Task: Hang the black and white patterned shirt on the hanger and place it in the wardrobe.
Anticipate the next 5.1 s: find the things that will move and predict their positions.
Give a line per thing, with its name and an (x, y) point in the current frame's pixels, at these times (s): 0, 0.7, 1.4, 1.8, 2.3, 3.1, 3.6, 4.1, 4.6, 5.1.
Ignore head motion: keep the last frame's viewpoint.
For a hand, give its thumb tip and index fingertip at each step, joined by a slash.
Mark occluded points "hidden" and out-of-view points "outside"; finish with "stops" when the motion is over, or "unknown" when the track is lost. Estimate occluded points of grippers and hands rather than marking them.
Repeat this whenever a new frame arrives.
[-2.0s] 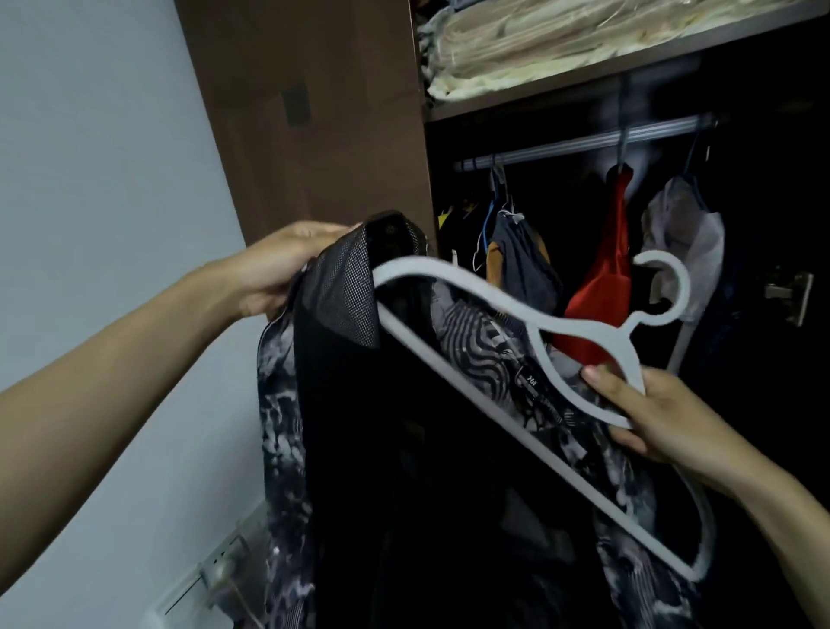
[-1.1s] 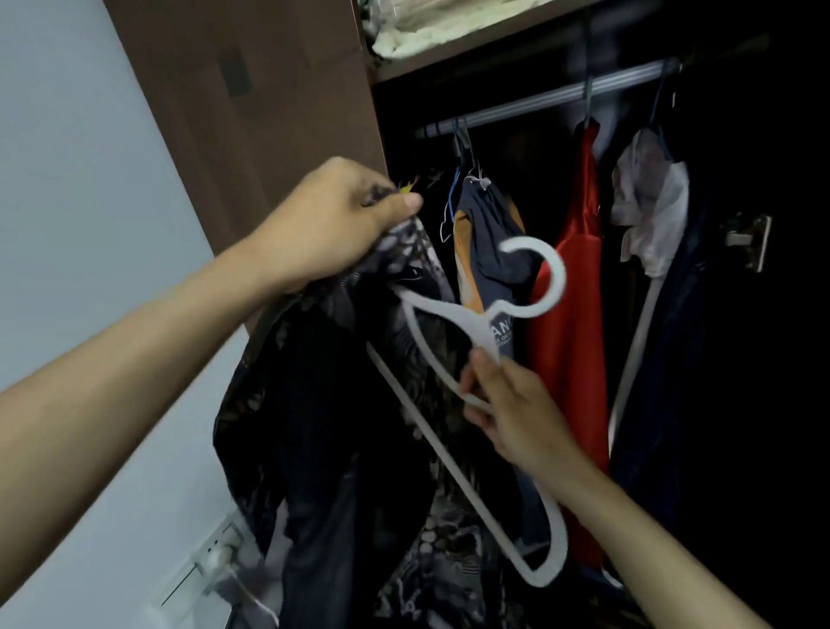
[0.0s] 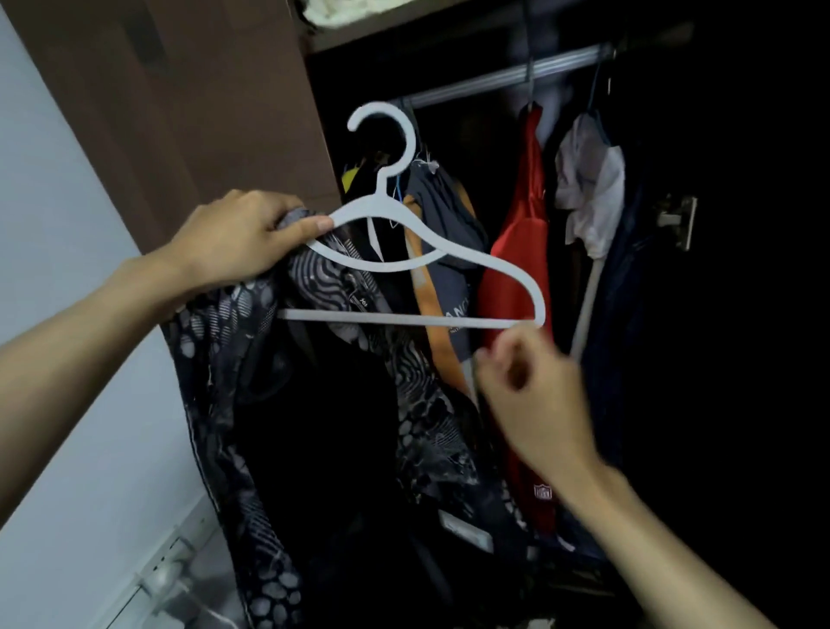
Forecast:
black and white patterned shirt: (344, 447) (294, 440) (336, 431) (388, 418) (389, 421) (362, 444) (330, 452) (334, 455) (338, 455) (349, 449)
white plastic hanger: (379, 211) (297, 206) (301, 248) (352, 237) (389, 218) (341, 219) (332, 233) (333, 238) stops
left hand: (331, 217)/(287, 243) (246, 214)/(190, 243) (258, 266)/(215, 281) (323, 252)/(274, 285) (339, 241)/(336, 263) (315, 262)/(288, 239) (304, 271)/(277, 256) (303, 275)/(278, 261) (317, 277)/(289, 265) (318, 275)/(292, 265)
right hand: (475, 354)/(497, 369) (415, 351)/(407, 362) (435, 205)/(428, 199) (394, 247)/(396, 258) (360, 274)/(340, 278) (405, 364)/(422, 338) (448, 384)/(433, 363) (453, 385)/(439, 359) (344, 354)/(352, 347) (369, 351)/(367, 343)

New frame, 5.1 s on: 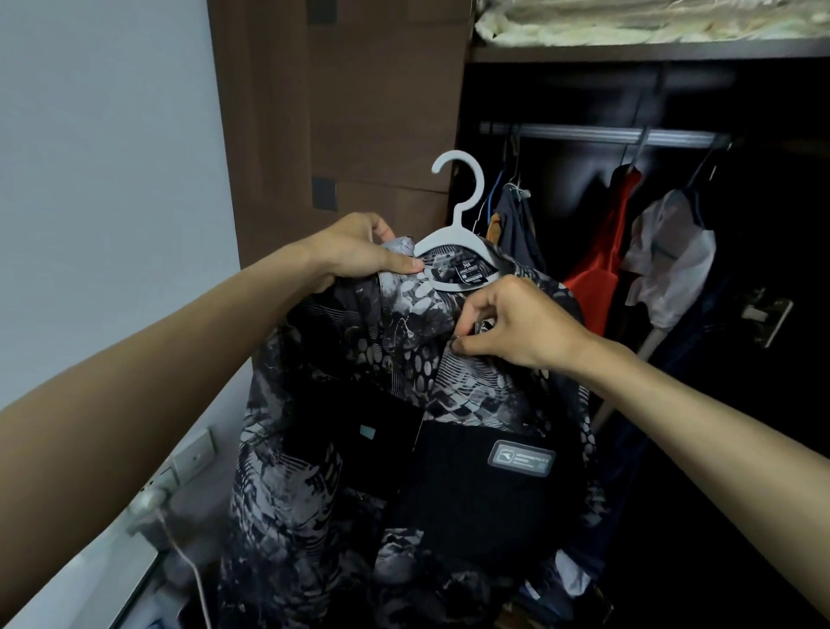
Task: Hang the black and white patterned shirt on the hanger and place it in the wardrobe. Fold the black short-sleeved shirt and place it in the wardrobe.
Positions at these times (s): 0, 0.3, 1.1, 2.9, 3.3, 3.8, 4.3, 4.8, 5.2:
black and white patterned shirt: (409, 434) (409, 434) (446, 426) (543, 414) (518, 327) (542, 288) (525, 267) (527, 212) hidden
white plastic hanger: (454, 239) (462, 242) (536, 289) (624, 213) (574, 154) (582, 145) (573, 159) hidden hidden
left hand: (428, 264)/(399, 247) (435, 267)/(407, 248) (466, 261)/(465, 271) (514, 217)/(497, 245) (504, 216)/(482, 219) (558, 185)/(531, 193) (536, 195)/(508, 199) (416, 184)/(384, 206) outside
right hand: (453, 349)/(456, 342) (451, 363)/(459, 327) (562, 211)/(557, 260) (562, 240)/(545, 253) (534, 172)/(520, 204) (557, 156)/(547, 189) (544, 178)/(536, 207) (388, 146)/(399, 159) outside

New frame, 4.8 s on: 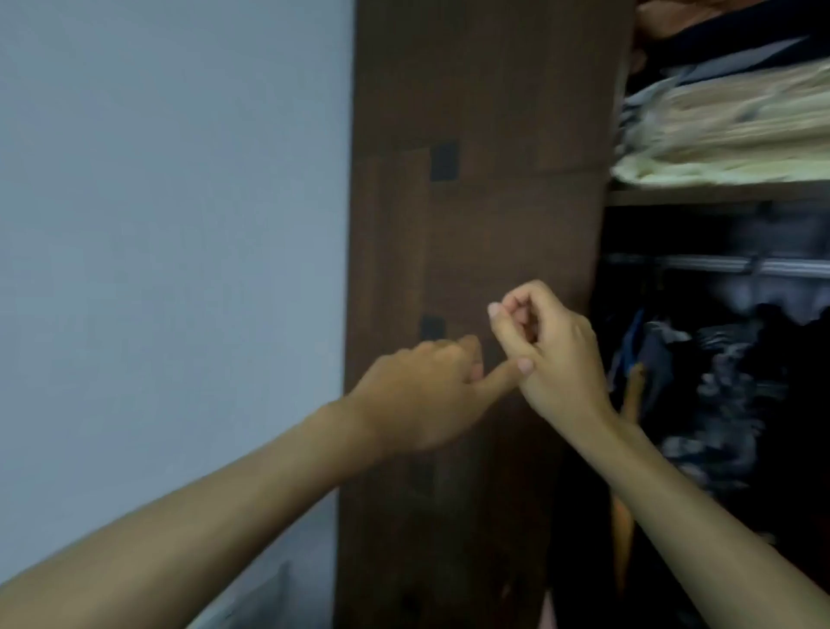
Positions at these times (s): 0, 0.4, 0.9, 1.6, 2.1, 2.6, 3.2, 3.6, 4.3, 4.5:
left hand: (531, 364)/(486, 386) outside unknown
right hand: (494, 309)/(508, 323) outside unknown

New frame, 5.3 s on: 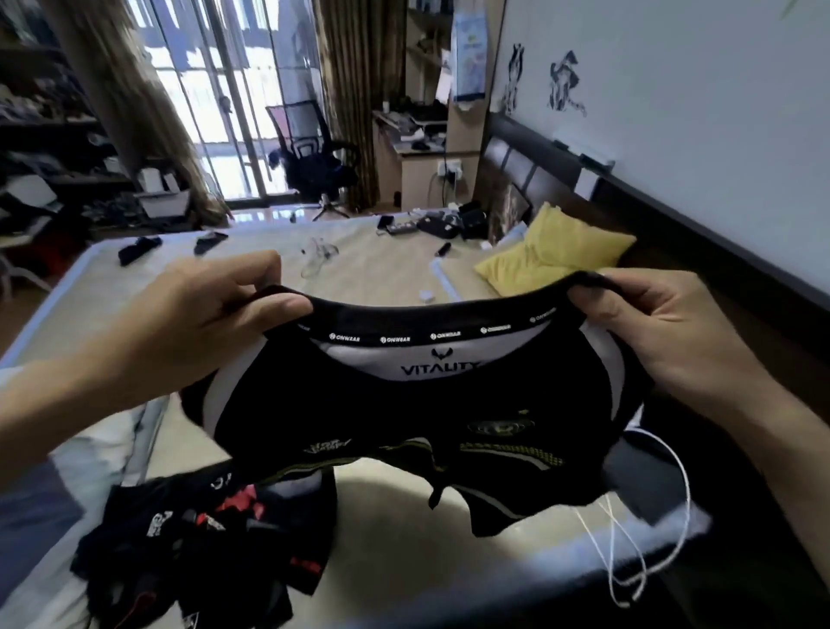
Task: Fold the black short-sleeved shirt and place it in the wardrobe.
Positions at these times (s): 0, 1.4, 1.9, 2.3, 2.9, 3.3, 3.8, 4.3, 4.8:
black short-sleeved jersey with yellow chevron: (421, 421) (411, 499) (407, 472) (398, 457) (394, 461) (401, 462) (412, 470) (416, 466) (414, 473)
left hand: (308, 290)/(262, 308) (356, 380)/(353, 389) (355, 351)/(352, 356) (442, 398)/(436, 382) (457, 411)/(445, 390) (451, 409)/(439, 390) (387, 483)/(377, 460) (356, 551)/(346, 552) (335, 575)/(324, 573)
right hand: (574, 293)/(548, 296) (413, 366)/(418, 375) (405, 345)/(420, 356) (480, 409)/(485, 413) (515, 397)/(517, 392) (502, 395)/(511, 397) (473, 445)/(489, 441) (500, 519)/(500, 507) (531, 566)/(534, 567)

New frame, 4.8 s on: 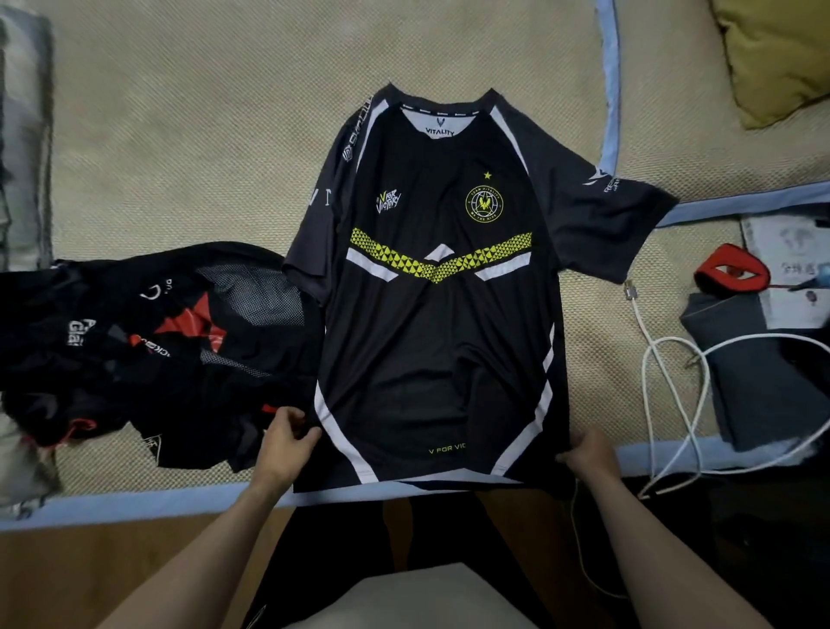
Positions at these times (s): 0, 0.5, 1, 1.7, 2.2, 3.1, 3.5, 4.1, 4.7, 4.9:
black short-sleeved jersey with yellow chevron: (441, 305) (437, 303) (434, 295) (408, 285) (458, 286) (493, 295) (496, 293) (498, 285) (509, 275) (504, 284)
left hand: (318, 430)/(304, 422) (315, 286)/(294, 272) (255, 207)/(255, 214) (215, 152)/(218, 157) (434, 126)/(442, 123) (500, 133)/(500, 125) (486, 120)/(489, 115) (496, 102)/(488, 102) (497, 113)/(489, 95) (506, 224)/(499, 221)
right hand: (566, 462)/(569, 465) (465, 336)/(480, 325) (317, 241)/(315, 202) (227, 201)/(260, 171) (532, 228)/(548, 221) (629, 253)/(626, 248) (631, 246)/(625, 245) (651, 228)/(646, 228) (642, 228)/(657, 239) (610, 269)/(630, 271)

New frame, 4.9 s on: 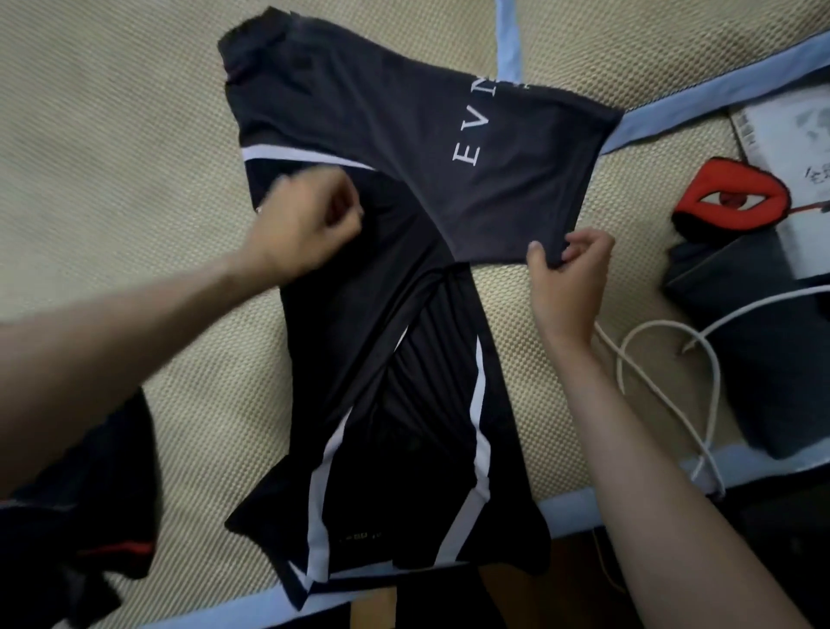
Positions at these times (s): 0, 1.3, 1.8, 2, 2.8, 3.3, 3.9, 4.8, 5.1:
black short-sleeved jersey with yellow chevron: (389, 298) (383, 376) (392, 403) (389, 408) (400, 338) (386, 327) (384, 294) (381, 296) (382, 300)
left hand: (356, 213)/(348, 210) (473, 614)/(455, 601) outside/(453, 617) outside (339, 426)/(323, 443) (320, 486)/(321, 487) (281, 267)/(278, 275) (465, 256)/(447, 275) (423, 222)/(418, 184)
right hand: (536, 243)/(568, 240) (464, 507)/(445, 493) (434, 550)/(444, 518) (469, 568)/(464, 557) (510, 552)/(553, 580) (481, 444)/(502, 434) (468, 336)/(463, 326) (453, 333)/(480, 315) (489, 269)/(487, 274)

